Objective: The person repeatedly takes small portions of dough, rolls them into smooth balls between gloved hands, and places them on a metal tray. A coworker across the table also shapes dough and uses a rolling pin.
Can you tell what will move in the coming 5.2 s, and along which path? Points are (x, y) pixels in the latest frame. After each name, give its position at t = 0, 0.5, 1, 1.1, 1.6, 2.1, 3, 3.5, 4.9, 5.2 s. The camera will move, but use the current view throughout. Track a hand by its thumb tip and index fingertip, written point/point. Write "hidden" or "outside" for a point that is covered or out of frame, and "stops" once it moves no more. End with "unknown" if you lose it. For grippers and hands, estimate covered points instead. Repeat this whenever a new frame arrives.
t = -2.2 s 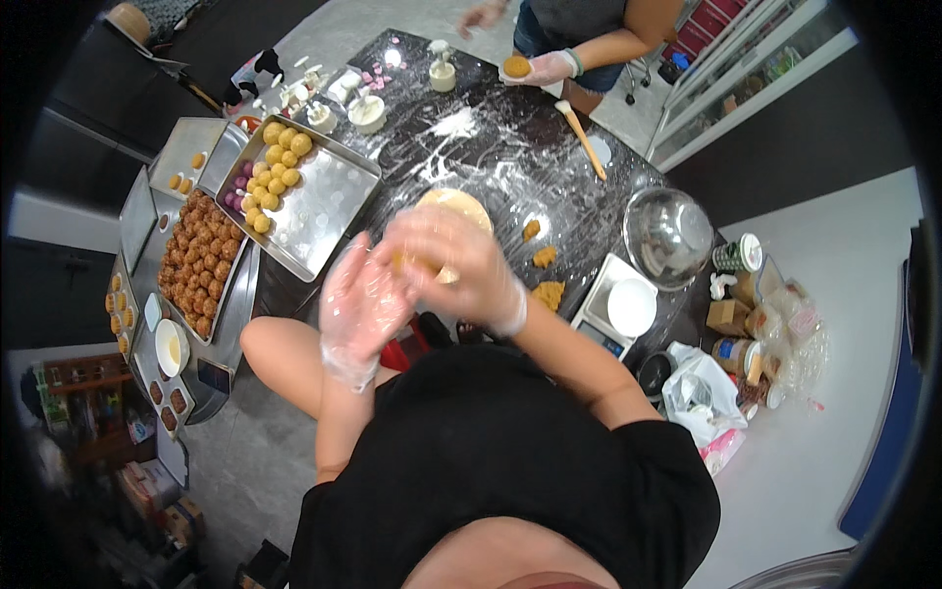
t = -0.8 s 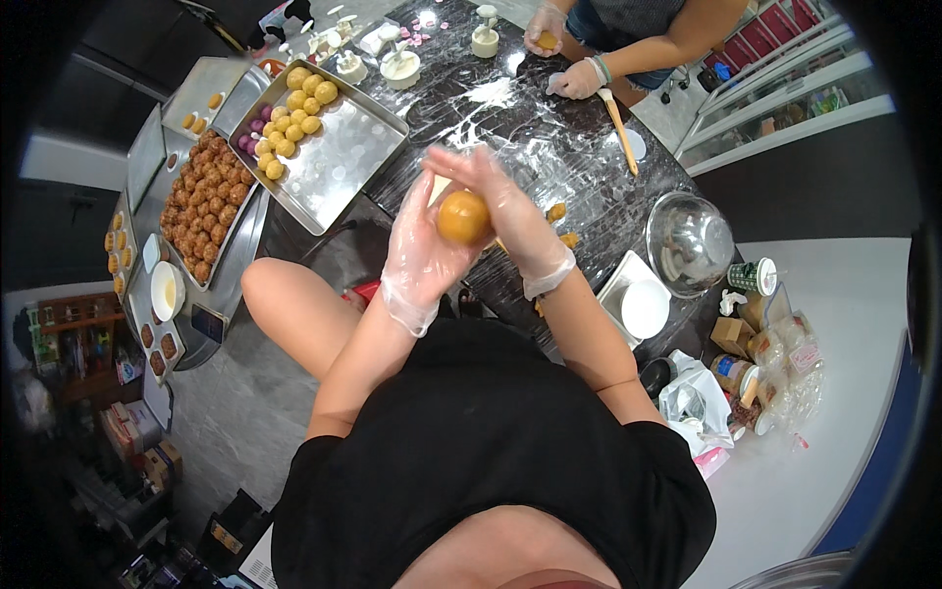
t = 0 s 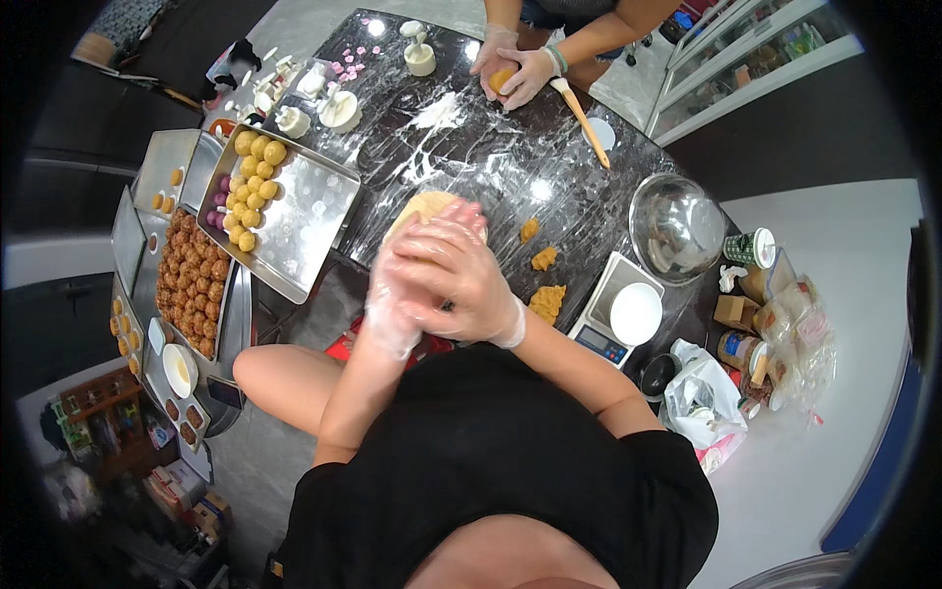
golden-brown dough ball: (465, 239) (491, 211) (560, 171) (568, 167) (568, 173) (568, 181) stops
golden-brown dough ball (mooncake): (502, 81) (502, 81) (502, 81) (502, 81) (527, 154) (386, 385) (365, 466) (384, 420) (413, 374) (402, 382)
left hand: (400, 222)/(453, 196) (444, 180)/(498, 188) (390, 256)/(421, 251) (381, 265)/(412, 257) (392, 270)/(420, 262) (426, 245)/(470, 238) (403, 268)/(455, 242) (396, 287)/(429, 266) (359, 326)/(411, 278) (369, 303)/(410, 269)
right hand: (412, 297)/(399, 265) (467, 218)/(477, 186) (573, 133)/(580, 129) (584, 125)/(578, 126) (522, 141)/(555, 125) (472, 240)/(482, 188) (468, 239)/(416, 253) (402, 329)/(382, 289) (402, 361)/(387, 293) (410, 324)/(379, 272)

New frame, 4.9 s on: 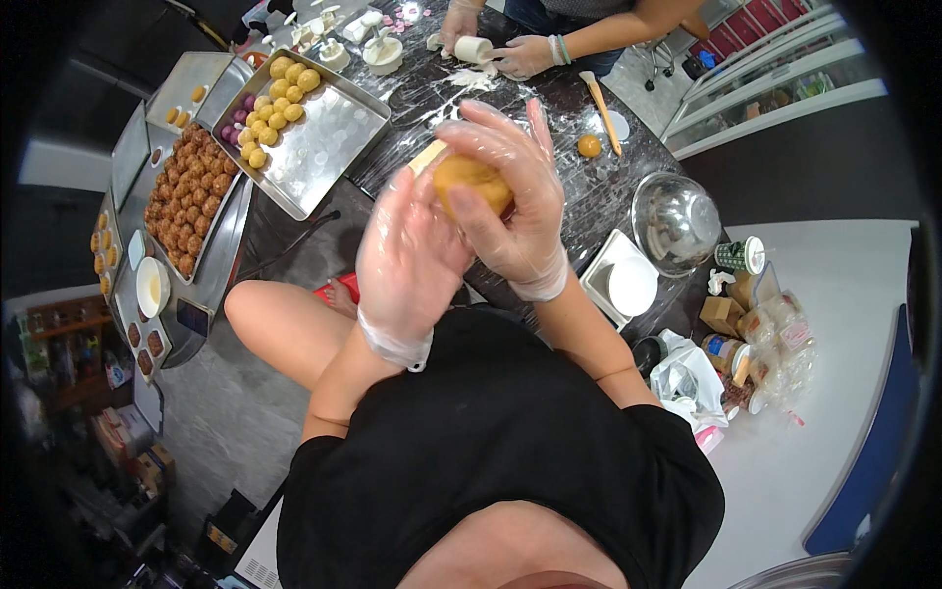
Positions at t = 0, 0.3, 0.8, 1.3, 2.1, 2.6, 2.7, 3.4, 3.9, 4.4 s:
golden-brown dough ball (mooncake): (471, 186) (461, 182) (457, 184) (454, 198) (450, 191) (447, 215) (445, 215) (436, 215) (430, 215) (439, 204)
left hand: (401, 173)/(464, 140) (414, 158)/(462, 136) (402, 149)/(464, 121) (390, 146)/(466, 119) (405, 155)/(450, 132) (394, 143)/(463, 115) (400, 150)/(477, 126) (358, 162)/(420, 136) (369, 186)/(426, 170) (385, 209)/(431, 193)
right hand: (436, 216)/(446, 136) (458, 173)/(443, 117) (461, 169)/(442, 112) (411, 225)/(423, 143) (424, 204)/(426, 137) (410, 198)/(402, 176) (393, 208)/(384, 186) (398, 240)/(386, 206) (415, 239)/(399, 202) (400, 231)/(387, 202)

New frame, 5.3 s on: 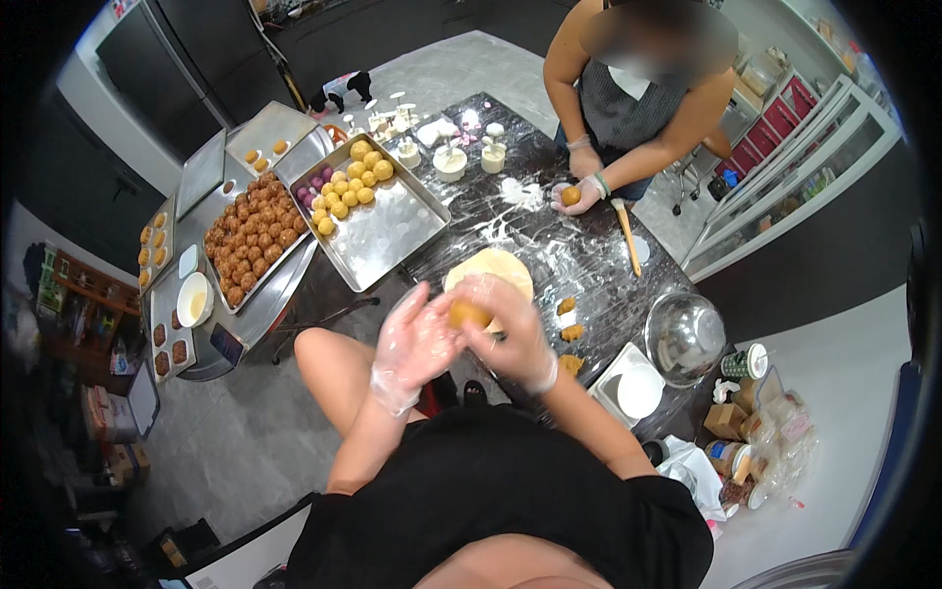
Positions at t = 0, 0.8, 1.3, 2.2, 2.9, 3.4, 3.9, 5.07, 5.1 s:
golden-brown dough ball (mooncake): (469, 314) (483, 307) (466, 321) (497, 301) (492, 313) (488, 322) (481, 295) (477, 307) (479, 307)
left hand: (427, 285)/(475, 274) (429, 298)/(473, 288) (458, 299)/(497, 294) (455, 297)/(500, 286) (440, 287)/(482, 275) (452, 286)/(494, 280) (457, 280)/(485, 266) (457, 275)/(488, 257) (458, 276)/(488, 258)
right hand: (454, 338)/(450, 308) (464, 321)/(459, 294) (444, 325)/(439, 302) (473, 308)/(474, 276) (452, 353)/(434, 328) (470, 336)/(467, 304) (474, 301)/(469, 258) (480, 290)/(464, 260) (477, 292)/(465, 258)

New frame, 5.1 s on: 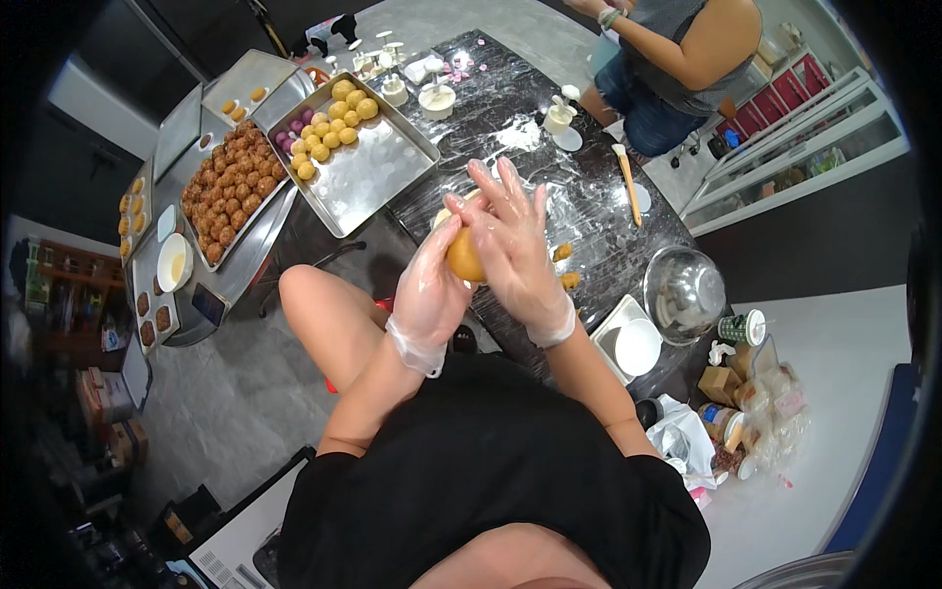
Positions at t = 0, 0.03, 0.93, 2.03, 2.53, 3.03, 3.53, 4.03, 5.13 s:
golden-brown dough ball (mooncake): (469, 253) (472, 254) (473, 263) (473, 315) (475, 283) (477, 249) (484, 245) hidden (409, 278)
left hand: (447, 218)/(482, 197) (448, 219)/(482, 199) (460, 220)/(499, 211) (461, 257)/(505, 247) (425, 213)/(485, 205) (438, 204)/(492, 195) (429, 228)/(475, 217) (378, 250)/(411, 220) (368, 233)/(417, 213)
right hand: (474, 235)/(455, 200) (470, 236)/(456, 198) (522, 197)/(490, 207) (460, 296)/(452, 272) (445, 301)/(430, 273) (463, 274)/(456, 234) (453, 260)/(445, 226) (396, 303)/(372, 275) (403, 294)/(389, 265)

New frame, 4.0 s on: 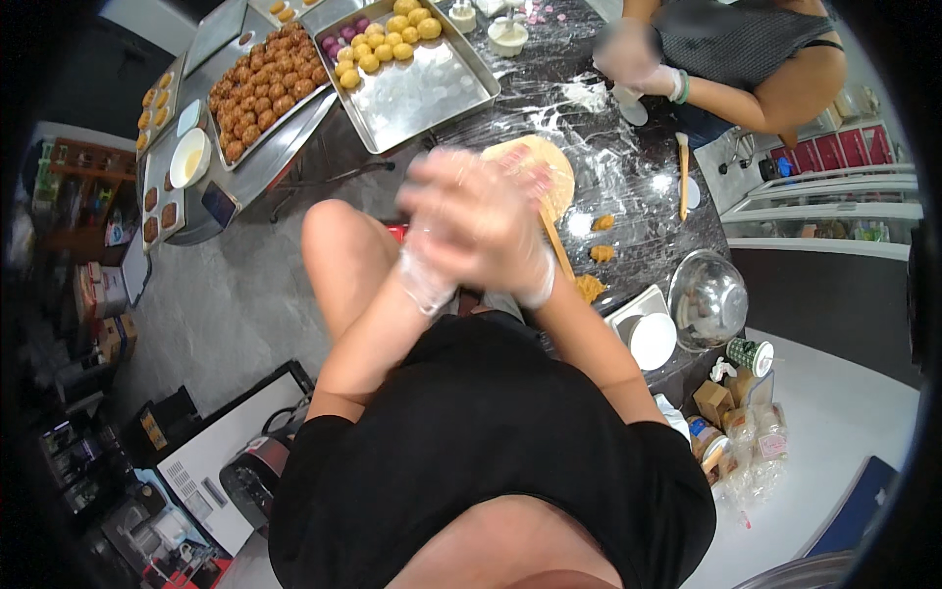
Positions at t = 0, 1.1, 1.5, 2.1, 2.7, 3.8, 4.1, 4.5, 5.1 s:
golden-brown dough ball (mooncake): hidden (453, 209) hidden hidden hidden (458, 216) (461, 202) (488, 162) (498, 188)
left hand: (424, 171)/(469, 147) (416, 150)/(476, 142) (443, 162)/(511, 156) (416, 158)/(478, 150) (348, 185)/(414, 160) (410, 182)/(461, 178) (424, 159)/(477, 149) (466, 137)/(503, 130) (470, 165)/(500, 157)
right hand: (433, 234)/(416, 196) (443, 225)/(436, 190) (411, 239)/(407, 208) (400, 253)/(392, 224) (350, 290)/(335, 260) (429, 233)/(422, 205) (439, 219)/(433, 189) (515, 140)/(511, 110) (519, 157)/(478, 143)

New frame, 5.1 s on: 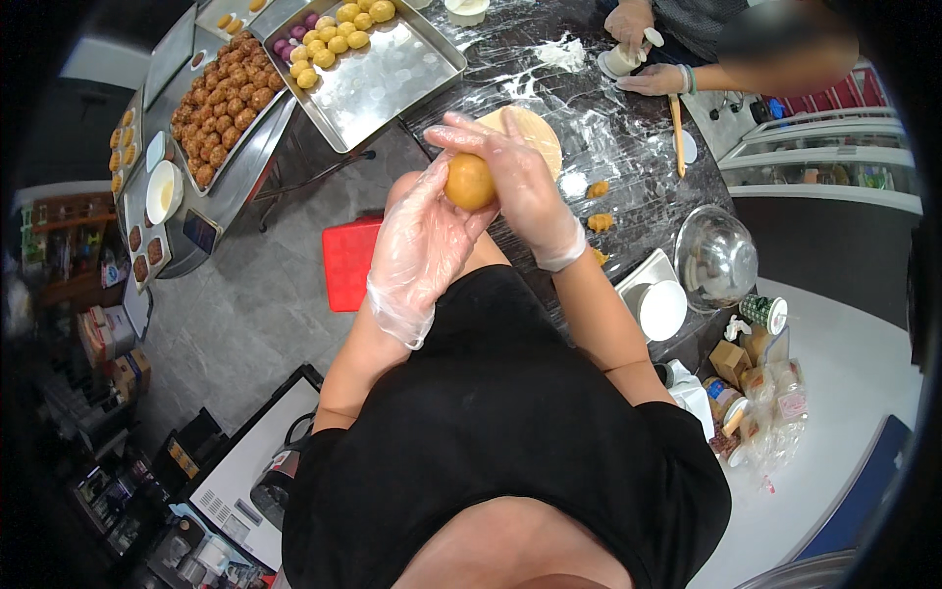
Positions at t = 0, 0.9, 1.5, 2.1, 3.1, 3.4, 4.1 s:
golden-brown dough ball (mooncake): (469, 181) (484, 225) (489, 236) hidden hidden (440, 248) (489, 213)
left hand: (435, 161)/(468, 144) (437, 191)/(479, 155) (445, 193)/(505, 175) (421, 166)/(509, 145) (402, 154)/(467, 127) (417, 157)/(485, 132) (421, 170)/(490, 147)
right hand: (486, 144)/(439, 134) (463, 235)/(483, 136) (538, 230)/(536, 152) (432, 268)/(416, 225) (451, 267)/(443, 231) (426, 270)/(409, 244) (465, 225)/(458, 195)

